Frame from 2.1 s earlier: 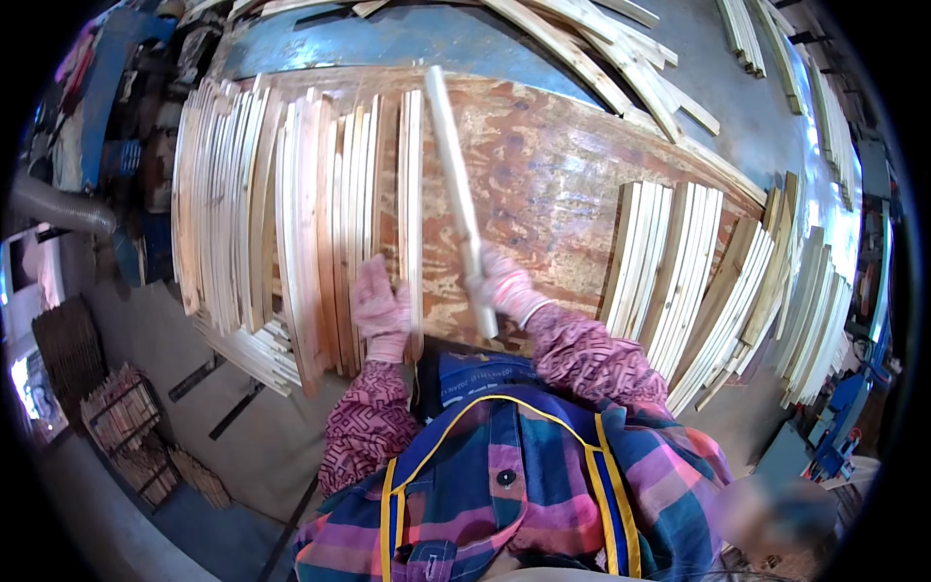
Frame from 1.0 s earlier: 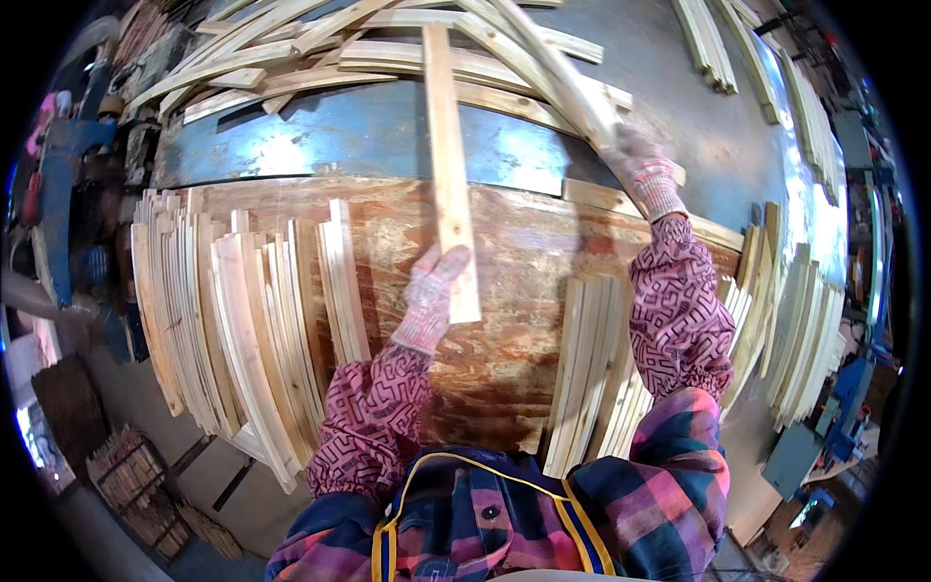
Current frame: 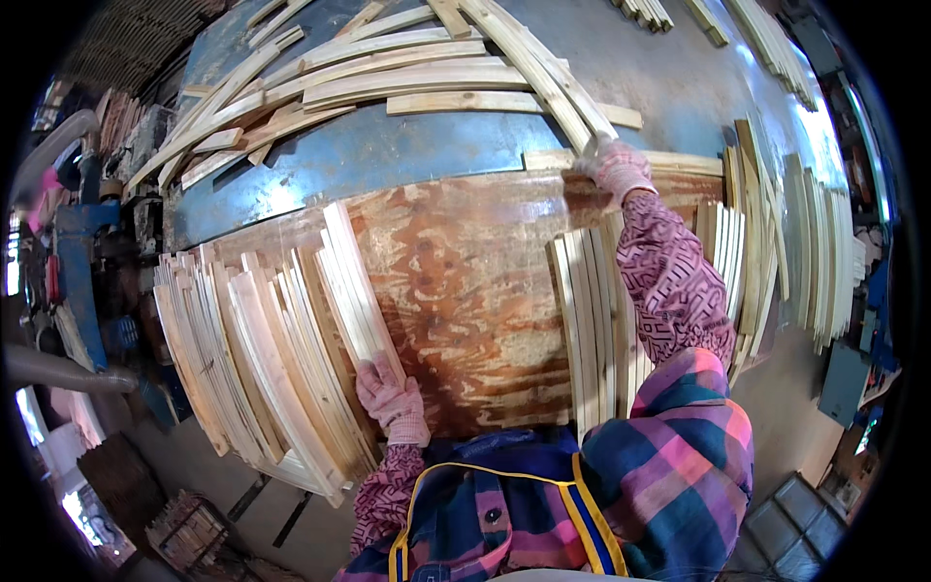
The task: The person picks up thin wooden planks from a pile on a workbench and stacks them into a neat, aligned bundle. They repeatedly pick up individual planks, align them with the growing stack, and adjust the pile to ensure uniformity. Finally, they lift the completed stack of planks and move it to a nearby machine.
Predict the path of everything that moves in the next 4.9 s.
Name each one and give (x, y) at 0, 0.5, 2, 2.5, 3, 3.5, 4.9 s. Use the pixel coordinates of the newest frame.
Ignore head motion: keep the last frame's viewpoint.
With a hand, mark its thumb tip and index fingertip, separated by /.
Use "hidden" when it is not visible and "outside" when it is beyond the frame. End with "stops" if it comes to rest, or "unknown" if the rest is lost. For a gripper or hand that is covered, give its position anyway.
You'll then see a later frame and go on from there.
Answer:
thin wooden plank: (535, 73) (508, 160) (355, 287) hidden hidden hidden hidden
thin wooden plank: hidden hidden (454, 228) (435, 232) (376, 292) (376, 292) hidden
thin wooden plank: hidden hidden (423, 78) (324, 109) (408, 255) (375, 289) hidden
thin wooden plank: hidden hidden (394, 49) (394, 49) (394, 49) (377, 106) (382, 275)
thin wooden plank: (628, 162) (628, 162) (628, 162) (628, 162) (628, 162) (628, 162) (589, 164)
left hand: (409, 380)/(373, 355) (506, 205)/(509, 210) (478, 269)/(499, 258) (466, 336)/(440, 307) (438, 319)/(392, 298) (427, 366)/(395, 343) (423, 319)/(397, 296)
right hand: (576, 164)/(595, 147) (548, 151)/(553, 124) (478, 241)/(475, 221) (379, 114)/(380, 106) (500, 315)/(465, 340) (477, 148)/(477, 110) (524, 210)/(521, 195)

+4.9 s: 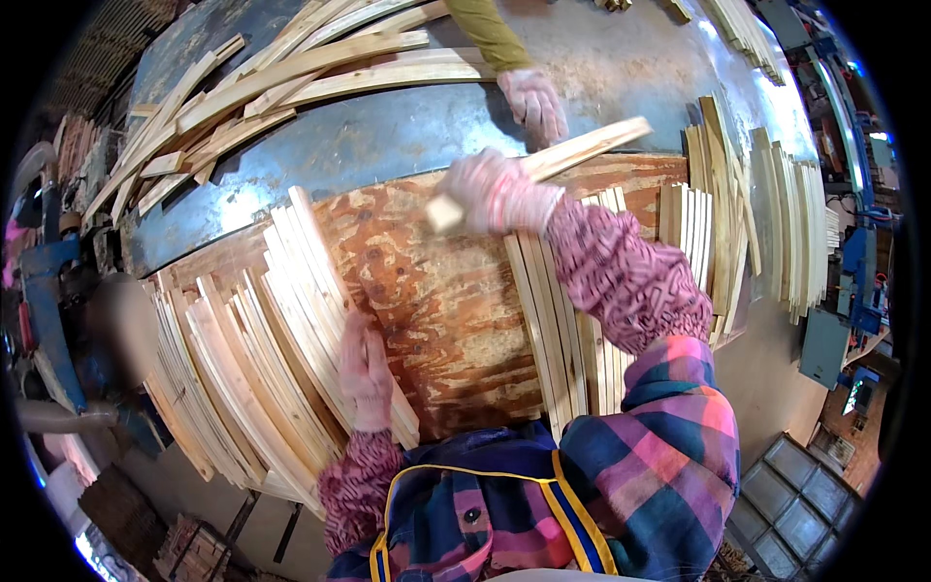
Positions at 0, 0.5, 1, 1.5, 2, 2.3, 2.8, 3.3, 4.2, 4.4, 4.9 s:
thin wooden plank: (545, 163) (376, 298) (350, 282) (377, 298) (377, 298) (377, 298) (377, 298) hidden hidden hidden hidden
reddish wooden plank: hidden hidden hidden (144, 251) (162, 232) (254, 298) (303, 304) (316, 300) (346, 337) (336, 331) (326, 336)
thin wooden plank: hidden hidden hidden hidden (218, 167) (310, 153) (416, 279) (403, 293) hidden hidden hidden
long wooden plank: hidden hidden hidden hidden hidden (241, 174) (241, 174) (241, 174) (264, 155) (223, 162) (336, 297)
bundle of wooden planks: hidden hidden hidden hidden hidden hidden (355, 327) (367, 327) (402, 337) stops
left hand: (383, 339)/(355, 317) (348, 329)/(410, 287) (403, 343)/(359, 324) (150, 319)/(134, 314) (163, 322)/(159, 310) (279, 391)/(267, 369) (328, 378)/(299, 360) (341, 377)/(314, 349) (367, 406)/(332, 393) (348, 404)/(317, 390) (348, 363)/(314, 325)
right hand: (478, 218)/(474, 201) (490, 211)/(475, 194) (413, 231)/(401, 217) (324, 172)/(319, 158) (285, 121)/(278, 110) (427, 166)/(418, 146) (435, 351)/(425, 343) (421, 370)/(427, 330) (265, 176)/(236, 158) (243, 170)/(233, 145) (289, 242)/(297, 243)

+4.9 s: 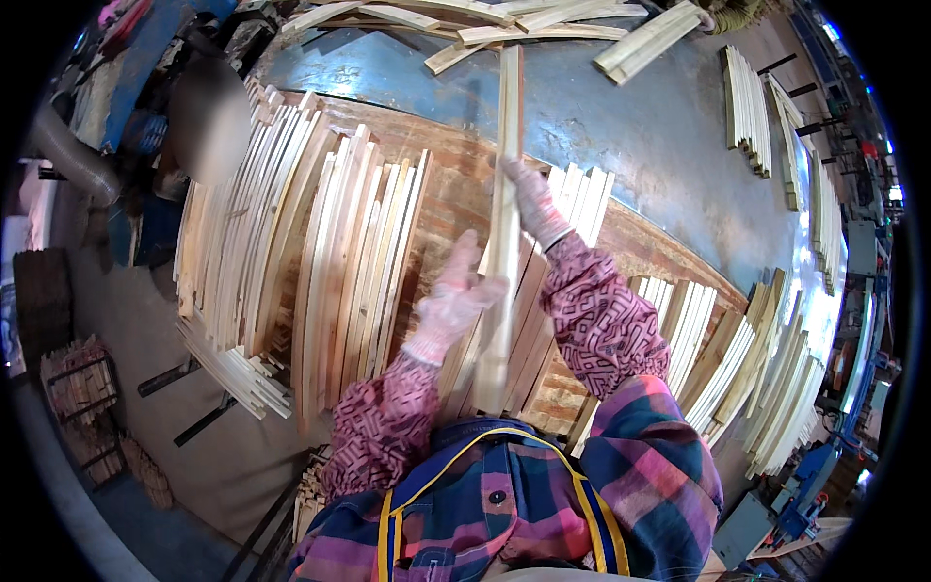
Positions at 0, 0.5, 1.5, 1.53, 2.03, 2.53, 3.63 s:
long wooden plank: (503, 226) (416, 253) (413, 248) (413, 248) (413, 248) (413, 248) hidden
thin wooden plank: hidden hidden (593, 193) (596, 202) (484, 243) (442, 248) hidden
thin wooden plank: hidden hidden (482, 35) (482, 35) (482, 35) (482, 35) (474, 135)
left hand: (480, 284)/(458, 235) (399, 356)/(391, 325) (503, 266)/(497, 215) (513, 263)/(509, 209) (458, 320)/(439, 294) (439, 301)/(427, 286) (470, 221)/(468, 203)
right hand: (502, 157)/(489, 163) (457, 89)/(474, 61) (658, 297)/(652, 274) (668, 309)/(661, 287) (613, 239)/(603, 223) (507, 95)/(530, 95) (537, 75)/(531, 79)

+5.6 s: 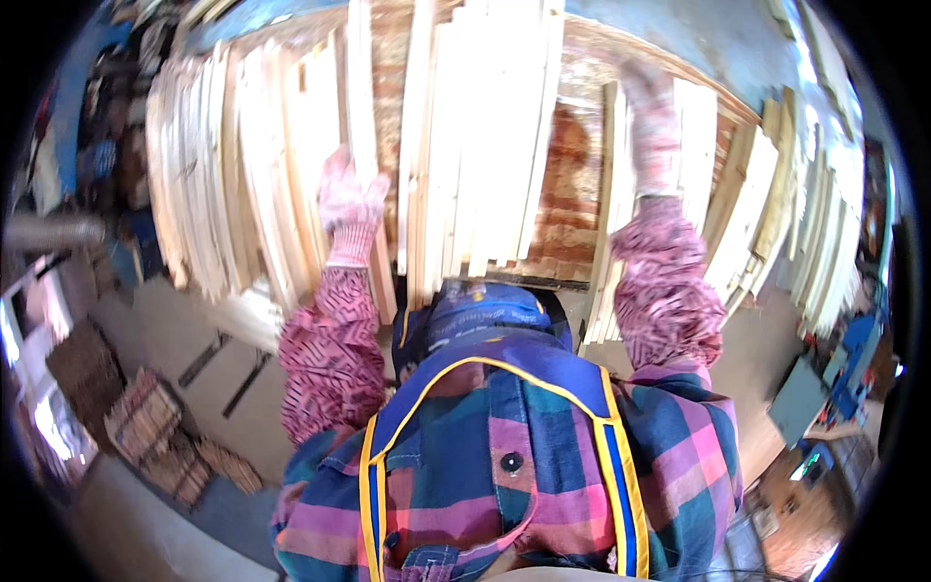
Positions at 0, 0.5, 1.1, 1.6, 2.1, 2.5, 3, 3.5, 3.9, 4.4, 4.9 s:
bundle of wooden planks: (477, 138) (483, 123) (509, 20) (545, 33) (500, 192) (501, 198) (516, 189) (602, 181) (592, 203) (610, 210) (616, 201)
stack of wooden planks: (742, 211) (742, 211) (742, 211) (742, 211) (742, 211) (742, 211) (729, 231) (742, 241) (747, 237) (754, 251) (762, 285)
left hand: (387, 176)/(352, 148) (409, 99)/(381, 75) (418, 50)/(389, 13) (440, 87)/(417, 46) (415, 239)/(422, 202) (442, 201)/(406, 173) (487, 214)/(440, 189) (564, 174)/(526, 130) (548, 202)/(525, 162) (572, 231)/(538, 180) (612, 254)/(626, 221)
right hand: (622, 81)/(632, 63) (534, 108)/(554, 113) (609, 38)/(649, 19) (639, 115)/(663, 66) (568, 286)/(564, 252) (585, 262)/(593, 243) (698, 263)/(737, 269) (703, 268)/(733, 277) (708, 263)/(740, 269) (724, 254)/(750, 254) (607, 322)/(592, 324)

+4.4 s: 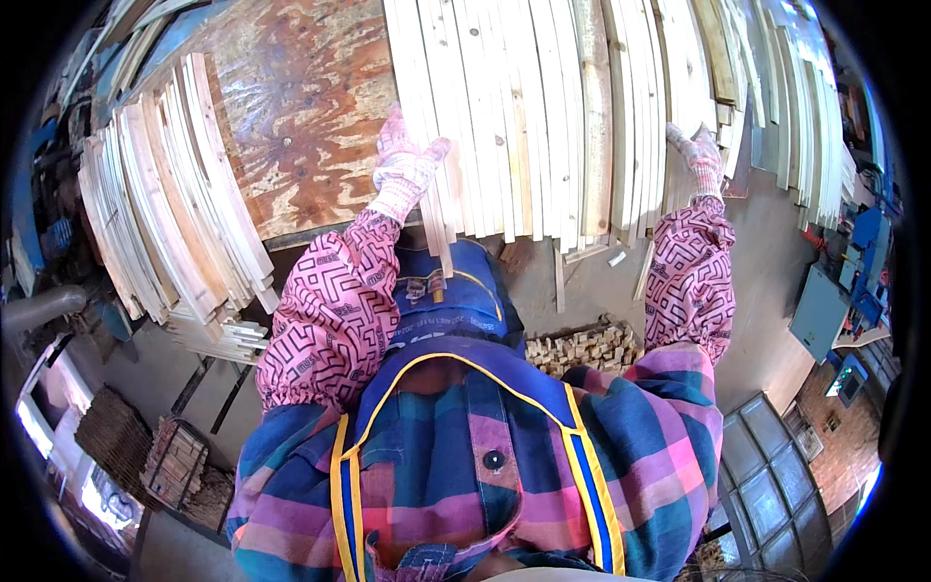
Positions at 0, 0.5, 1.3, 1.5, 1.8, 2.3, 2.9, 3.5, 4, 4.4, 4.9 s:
bundle of wooden planks: (468, 102) (445, 80) (445, 80) (445, 80) (445, 80) (445, 80) (445, 80) (438, 89) (435, 70) (489, 59) (548, 73)
stack of wooden planks: (684, 95) (673, 93) (673, 93) (673, 93) (673, 93) (673, 93) (673, 93) (673, 93) (673, 93) (673, 93) (694, 73)
thin wooden plank: hidden hidden (520, 81) (516, 82) (506, 42) (245, 120) (221, 153) (221, 153) hidden hidden hidden
left hand: (445, 143)/(394, 105) (492, 151)/(493, 106) (556, 129)/(522, 106) (559, 146)/(514, 93) (521, 159)/(528, 92) (270, 169)/(244, 149) (366, 157)/(343, 125) (404, 155)/(389, 123) (418, 118)/(380, 82) (504, 147)/(439, 90) (537, 136)/(496, 79)
right hand: (664, 126)/(702, 124) (521, 236)/(510, 244) (541, 261)/(526, 239) (564, 285)/(548, 273) (520, 203)/(523, 176) (584, 107)/(624, 73) (519, 229)/(531, 230) (474, 195)/(502, 174) (442, 106)/(496, 100) (511, 101)/(560, 90) (683, 104)/(708, 117)

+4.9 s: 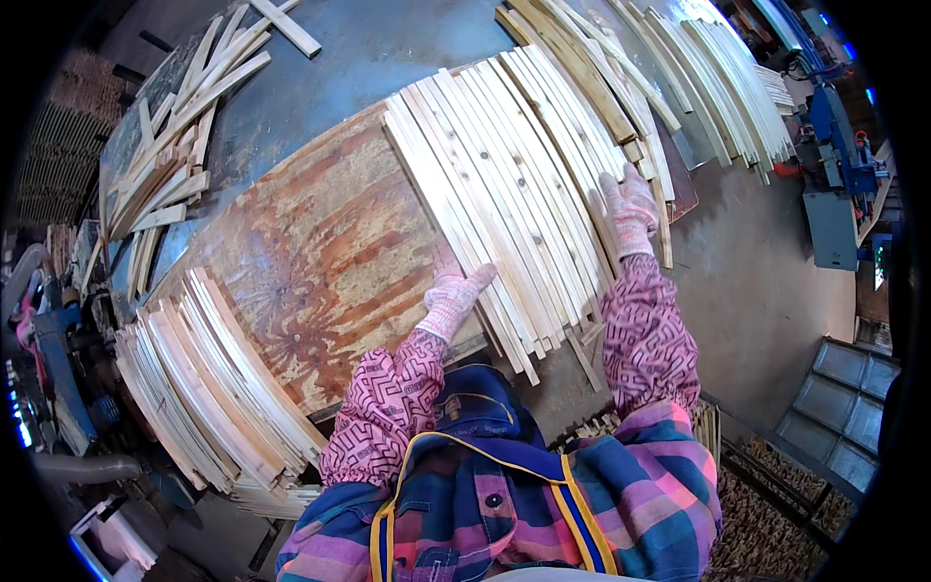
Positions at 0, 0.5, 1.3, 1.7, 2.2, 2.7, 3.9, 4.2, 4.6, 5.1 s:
bundle of wooden planks: (473, 218) (476, 208) hidden hidden (485, 199) stops
stack of wooden planks: (585, 145) (568, 134) hidden hidden (575, 155) stops
bunch of loose wooden planks: hidden hidden (149, 199) (156, 190) (277, 238) (279, 275) (279, 275) (279, 275) (276, 257) (288, 269)
pair of wooden planks: hidden hidden hidden hidden (246, 268) (253, 306) (246, 346) stops
thin wooden plank: hidden hidden hidden hidden hidden (319, 221) (328, 264) (278, 301) (282, 319) (282, 319)
thin wooden plank: hidden hidden hidden hidden hidden (282, 279) (282, 279) (315, 265) (297, 308) (281, 317)
left hand: (490, 271)/(440, 235) (481, 279)/(443, 240) (192, 234)/(193, 240) (225, 187)/(219, 196) (317, 313)/(332, 298) (333, 344)/(319, 328) (357, 318)/(356, 304) (351, 369)/(314, 350) (312, 333)/(347, 308) (336, 334)/(329, 325)
right hand: (594, 175)/(624, 168) (591, 188)/(608, 174) (165, 167)/(169, 133) (224, 187)/(223, 154) (410, 265)/(412, 216) (357, 332)/(355, 296) (374, 329)/(374, 300) (433, 318)/(430, 262) (391, 279)/(398, 247) (394, 308)/(392, 260)

